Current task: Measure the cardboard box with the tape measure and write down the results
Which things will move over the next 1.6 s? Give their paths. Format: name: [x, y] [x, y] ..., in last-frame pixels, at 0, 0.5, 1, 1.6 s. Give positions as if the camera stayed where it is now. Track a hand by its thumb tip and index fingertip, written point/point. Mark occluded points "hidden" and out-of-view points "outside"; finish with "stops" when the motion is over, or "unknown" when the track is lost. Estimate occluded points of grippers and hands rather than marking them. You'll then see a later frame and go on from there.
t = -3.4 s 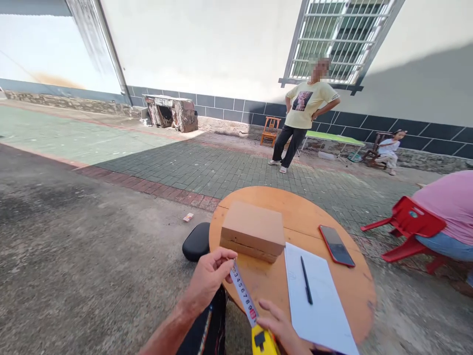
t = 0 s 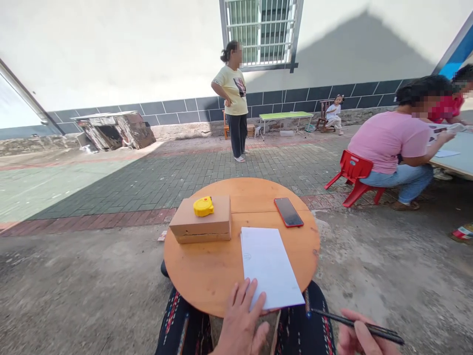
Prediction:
black pen: hidden hidden [303, 273] [269, 227]
left hand: [268, 323]/[267, 297] [267, 322]/[265, 297] [268, 320]/[263, 295] [249, 264]/[258, 259]

